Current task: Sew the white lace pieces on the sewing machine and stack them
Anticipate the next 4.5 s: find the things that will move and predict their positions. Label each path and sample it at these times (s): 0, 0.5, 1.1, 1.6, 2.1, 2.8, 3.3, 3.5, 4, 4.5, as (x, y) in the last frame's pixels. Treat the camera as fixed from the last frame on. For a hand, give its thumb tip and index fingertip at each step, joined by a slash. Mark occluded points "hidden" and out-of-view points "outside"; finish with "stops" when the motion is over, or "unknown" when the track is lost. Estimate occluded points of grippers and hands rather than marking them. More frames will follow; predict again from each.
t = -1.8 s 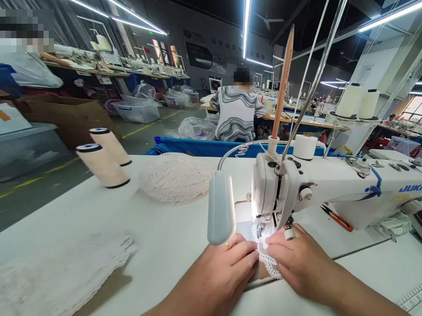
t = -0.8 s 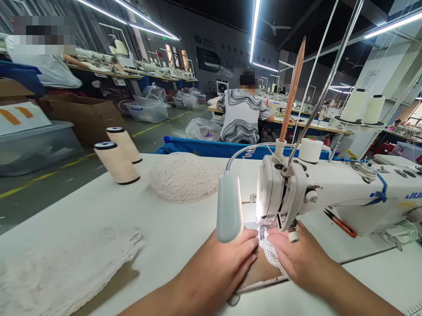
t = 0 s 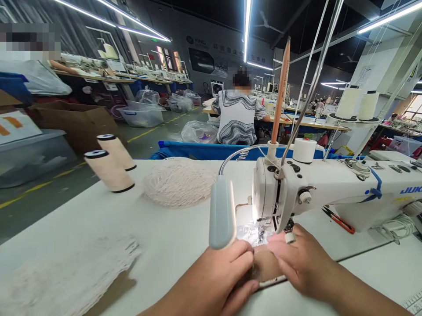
white lace piece: (254, 235) (251, 238) (255, 243) (255, 242) (254, 242) (255, 235) (252, 237) (251, 239) (251, 232) (252, 224)
left hand: (247, 275)/(244, 286) (246, 268)/(240, 275) (249, 266)/(255, 276) (250, 266)/(257, 271) (250, 268)/(262, 274) (253, 238)/(249, 256) (249, 264)/(254, 282) (247, 272)/(258, 283) (243, 264)/(259, 268) (249, 245)/(258, 245)
right hand: (282, 256)/(268, 257) (280, 261)/(266, 261) (282, 264)/(273, 267) (284, 263)/(272, 266) (283, 261)/(273, 264) (268, 251)/(259, 253) (277, 264)/(273, 273) (279, 269)/(273, 275) (277, 256)/(270, 261) (276, 248)/(266, 249)

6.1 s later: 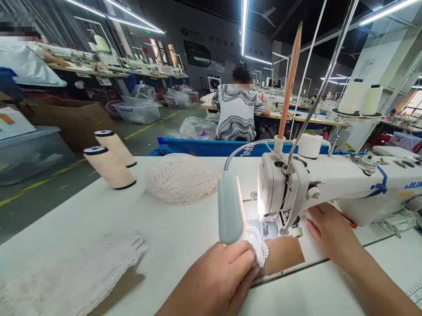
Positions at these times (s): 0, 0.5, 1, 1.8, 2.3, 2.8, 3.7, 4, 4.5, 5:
white lace piece: (254, 246) (253, 246) (255, 248) (253, 250) (254, 249) (254, 248) (256, 250) (254, 244) (196, 293) (119, 276)
orange thread snips: (348, 219) (333, 213) (277, 253) (267, 254) (279, 257) (270, 258) (274, 257) (287, 249) (298, 235) (298, 235)
left hand: (249, 268)/(251, 286) (244, 280)/(266, 274) (246, 276)/(266, 269) (244, 278)/(269, 262) (244, 282)/(266, 271) (245, 281)/(271, 265) (243, 281)/(270, 262) (245, 279)/(263, 270) (197, 281)/(200, 267) unknown
right hand: (311, 219)/(306, 219) (338, 212)/(334, 217) (281, 249)/(276, 253) (275, 252)/(275, 258) (276, 265)/(274, 257) (273, 258)/(277, 264) (275, 256)/(277, 260) (281, 249)/(283, 250) (239, 303)/(240, 241) (151, 235)/(186, 226)

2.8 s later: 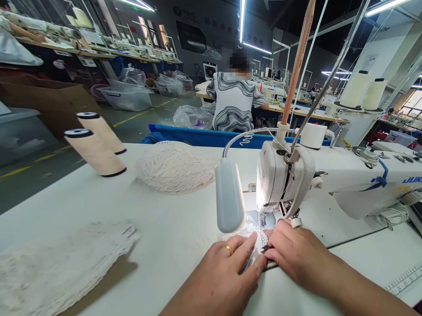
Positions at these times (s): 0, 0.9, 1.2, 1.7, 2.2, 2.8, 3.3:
white lace piece: (251, 239) (253, 240) (251, 234) (206, 260) (144, 245) (176, 171) (181, 171)
orange thread snips: (268, 248) (271, 247) (284, 239) (295, 227) stops
left hand: (241, 271)/(267, 255) (239, 270)/(266, 252) (241, 268)/(259, 260) (193, 270)/(195, 256) unknown
right hand: (270, 248)/(274, 254) (272, 247)/(274, 250) (278, 240)/(279, 241) (236, 291)/(237, 231) (142, 223)/(180, 215) (204, 149)/(213, 146) (249, 268)/(241, 274)

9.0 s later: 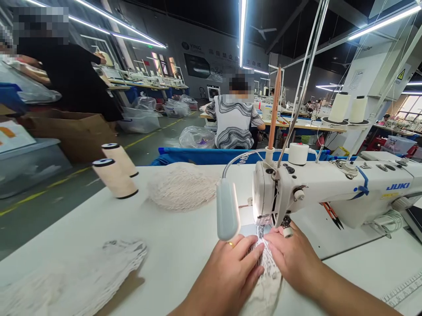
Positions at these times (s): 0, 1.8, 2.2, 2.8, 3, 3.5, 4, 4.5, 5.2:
white lace piece: (264, 276) (265, 247) (262, 250) (256, 243) (257, 245) (262, 262) (262, 253) (257, 245) (258, 244)
left hand: (254, 261)/(264, 254) (259, 267)/(254, 268) (251, 259)/(258, 265) (256, 248)/(256, 261) (258, 253)/(258, 266) (258, 268)/(263, 285) (246, 268)/(265, 273) (253, 255)/(259, 266) (260, 251)/(261, 265)

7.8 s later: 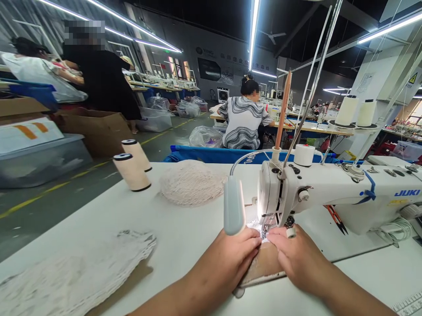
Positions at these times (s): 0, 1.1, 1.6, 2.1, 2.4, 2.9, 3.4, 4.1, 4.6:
white lace piece: (258, 227) (269, 273) (269, 264) (267, 255) (267, 249) (263, 236) (259, 228) (257, 231) (241, 271)
left hand: (255, 244)/(265, 250) (256, 262)/(267, 269) (253, 260)/(267, 261) (257, 264)/(268, 269) (254, 255)/(267, 260) (249, 262)/(264, 268) (256, 244)/(266, 250) (250, 246)/(257, 230) (240, 249)/(247, 246)
right hand: (284, 251)/(266, 243) (282, 264)/(272, 273) (286, 258)/(274, 264) (283, 262)/(270, 271) (285, 258)/(270, 263) (280, 263)/(268, 269) (284, 253)/(269, 249) (285, 249)/(269, 247) (251, 289)/(239, 284)

